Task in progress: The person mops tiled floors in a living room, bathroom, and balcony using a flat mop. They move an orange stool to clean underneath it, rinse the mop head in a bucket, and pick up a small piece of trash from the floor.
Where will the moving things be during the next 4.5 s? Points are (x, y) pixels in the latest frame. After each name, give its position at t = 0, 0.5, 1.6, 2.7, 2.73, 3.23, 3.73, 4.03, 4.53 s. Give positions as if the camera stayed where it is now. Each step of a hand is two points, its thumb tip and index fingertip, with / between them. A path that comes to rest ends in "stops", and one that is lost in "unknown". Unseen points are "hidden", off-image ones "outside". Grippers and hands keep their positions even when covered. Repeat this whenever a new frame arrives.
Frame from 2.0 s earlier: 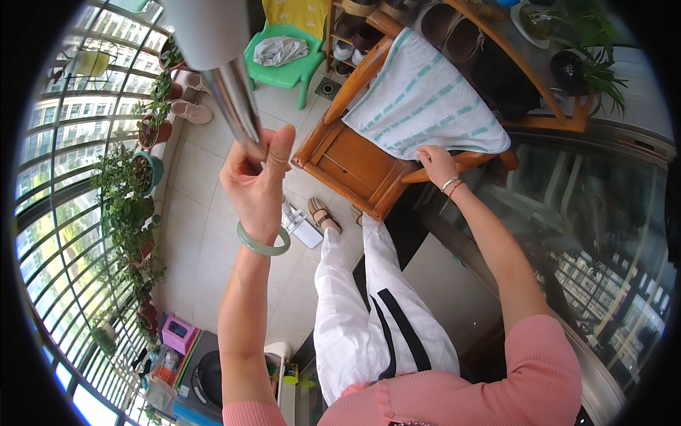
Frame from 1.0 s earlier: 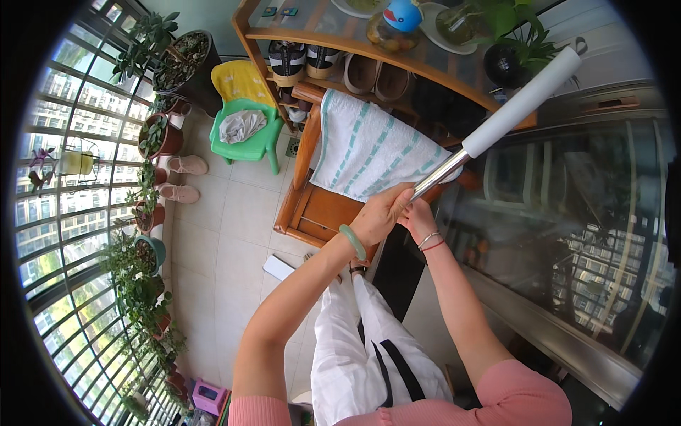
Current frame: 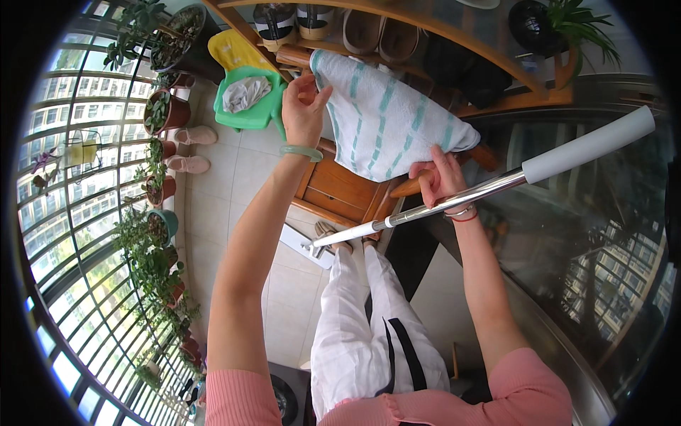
flat mop with white and steel handle: (392, 222) (392, 215) (400, 218) (400, 202) stops
light grey cloth: (246, 93) (246, 93) (246, 93) (262, 103) (268, 102) (266, 156) (278, 175) (282, 176) (306, 183)
left hand: (328, 88)/(314, 78) (322, 59)/(309, 54) (279, 91)/(277, 86) (270, 121)/(271, 112) (271, 122)/(272, 113) (283, 179)/(282, 164) (269, 183)/(274, 174) (276, 184)/(304, 174) (313, 193)/(326, 190)
right hand: (439, 144)/(424, 169) (458, 141)/(442, 152) (481, 182)/(465, 177) (429, 204)/(428, 197) (427, 206)/(426, 200) (311, 188)/(313, 169) (313, 172)/(311, 172) (320, 202)/(318, 183) (366, 160)/(352, 162)

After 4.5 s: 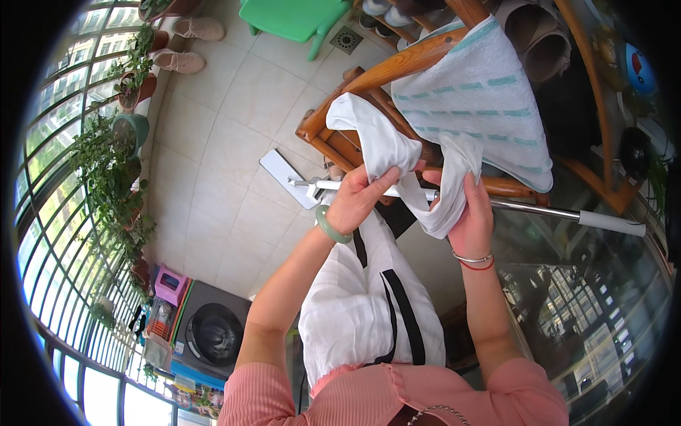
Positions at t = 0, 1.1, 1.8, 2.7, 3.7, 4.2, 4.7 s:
flat mop with white and steel handle: (438, 196) (438, 196) (468, 197) (443, 250) (394, 220) (229, 298) (194, 336)
light grey cloth: (415, 176) (462, 255) (524, 250) (540, 208) (515, 162) stops
left hand: (393, 173)/(403, 171) (457, 313)/(465, 287) (567, 304)/(561, 293) (554, 209)/(545, 203) (497, 232)/(467, 237) (163, 339)/(193, 352) (179, 419)/(198, 410)
right hand: (480, 173)/(452, 158) (484, 219)/(456, 210) (562, 222)/(551, 197) (542, 243)/(526, 230) (416, 199)/(414, 193) (474, 154)/(479, 156) (304, 244)/(301, 213)

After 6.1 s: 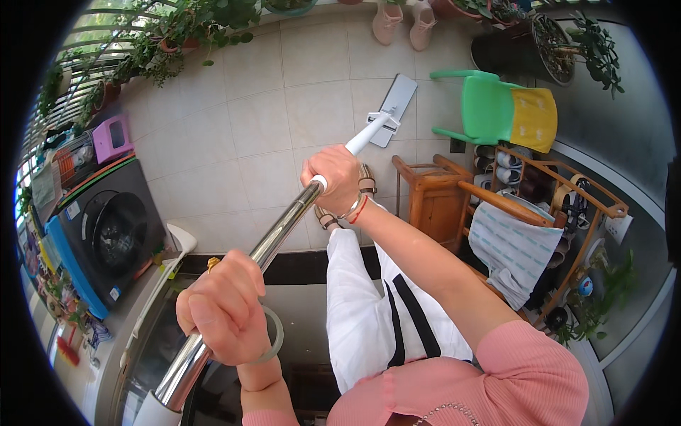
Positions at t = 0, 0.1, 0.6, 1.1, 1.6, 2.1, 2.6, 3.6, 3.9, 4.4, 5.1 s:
flat mop with white and steel handle: (318, 184) (297, 193) (232, 253) (253, 167) (194, 172) (183, 290) (177, 236) (165, 254) (200, 277) (219, 207) (238, 164)
left hand: (198, 301)/(225, 329) (181, 321)/(213, 346) (190, 400)/(220, 402) (179, 347)/(202, 343) (138, 281)/(148, 295) (138, 380)/(155, 391) (141, 360)/(150, 365) (144, 351)/(158, 361) (176, 374)/(189, 377) (191, 303)/(202, 311) (191, 262)/(204, 274)
right hand: (305, 168)/(317, 179) (287, 179)/(301, 188) (235, 248)/(240, 246) (269, 159)/(277, 158) (227, 158)/(225, 159) (202, 285)/(204, 283) (212, 216)/(209, 217) (185, 247)/(186, 245) (220, 269)/(220, 265) (247, 194)/(246, 192) (265, 156)/(268, 153)

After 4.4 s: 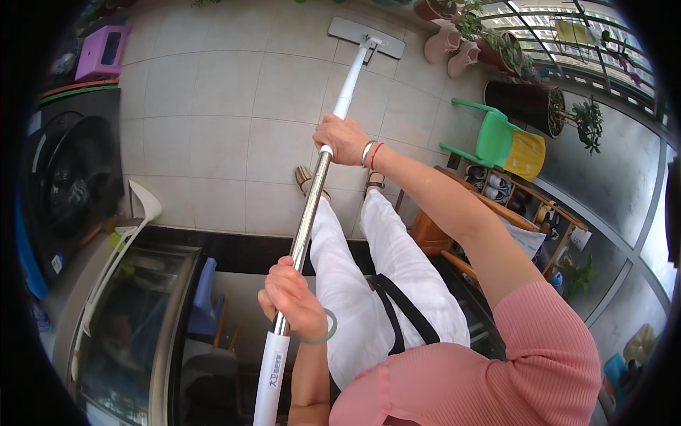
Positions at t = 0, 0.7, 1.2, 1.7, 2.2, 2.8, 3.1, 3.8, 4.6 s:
flat mop with white and steel handle: (327, 151) (372, 111) (341, 236) (339, 222) (415, 187) (304, 275) (416, 196) (440, 171) (411, 211)
left hand: (274, 284)/(289, 296) (312, 212)/(325, 234) (290, 402)/(312, 402) (280, 372)/(296, 386) (374, 300)/(378, 318) outside (369, 301)/(385, 317) (412, 223)/(411, 242) (396, 324)/(387, 343)
right hand: (324, 150)/(326, 148) (358, 118)/(362, 116) (326, 236)/(329, 231) (320, 217)/(323, 216) (385, 188)/(390, 189) (292, 272)/(294, 269) (396, 201)/(397, 202) (419, 175)/(421, 174) (378, 193)/(382, 196)

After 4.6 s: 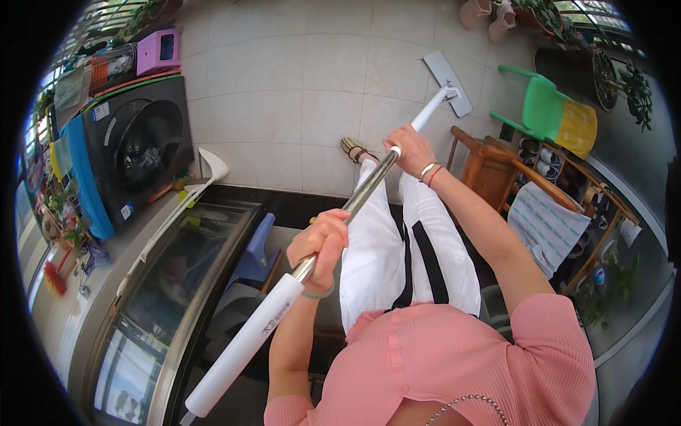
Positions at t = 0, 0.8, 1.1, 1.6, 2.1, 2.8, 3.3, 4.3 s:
flat mop with white and steel handle: (396, 152) (288, 186) (382, 146) (255, 199) (297, 134) (230, 3) (137, 68) (140, 79)
left hand: (337, 236)/(330, 254) (282, 328)/(261, 333) (356, 257)/(331, 269) (222, 310)/(218, 327) (264, 249)/(243, 260) (148, 48)/(136, 65) (84, 133)/(83, 143) (109, 134)/(113, 137)
right hand: (387, 144)/(392, 147) (276, 181)/(285, 181) (377, 132)/(388, 136) (263, 193)/(265, 192) (312, 123)/(318, 125) (271, 17)/(272, 16) (170, 77)/(170, 75) (169, 80)/(169, 79)

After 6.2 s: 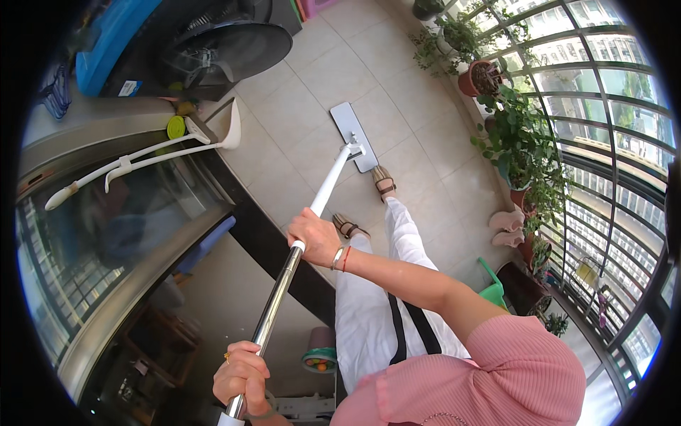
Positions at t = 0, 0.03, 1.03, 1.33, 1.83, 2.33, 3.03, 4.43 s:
flat mop with white and steel handle: (298, 246) (303, 240) (274, 128) (246, 194) (260, 291) (223, 209) (266, 289) (251, 191)
left hand: (267, 376)/(263, 392) (269, 378)/(265, 394) (237, 233)/(243, 254) (221, 305)/(234, 319) (241, 394)/(252, 402) (214, 318)/(228, 323) (252, 389)/(268, 397) (243, 285)/(256, 294)
right hand: (298, 239)/(302, 239) (298, 237)/(302, 237) (280, 135)/(280, 135) (255, 193)/(256, 193) (279, 282)/(278, 280) (247, 200)/(248, 196) (282, 278)/(284, 276) (273, 180)/(274, 178)

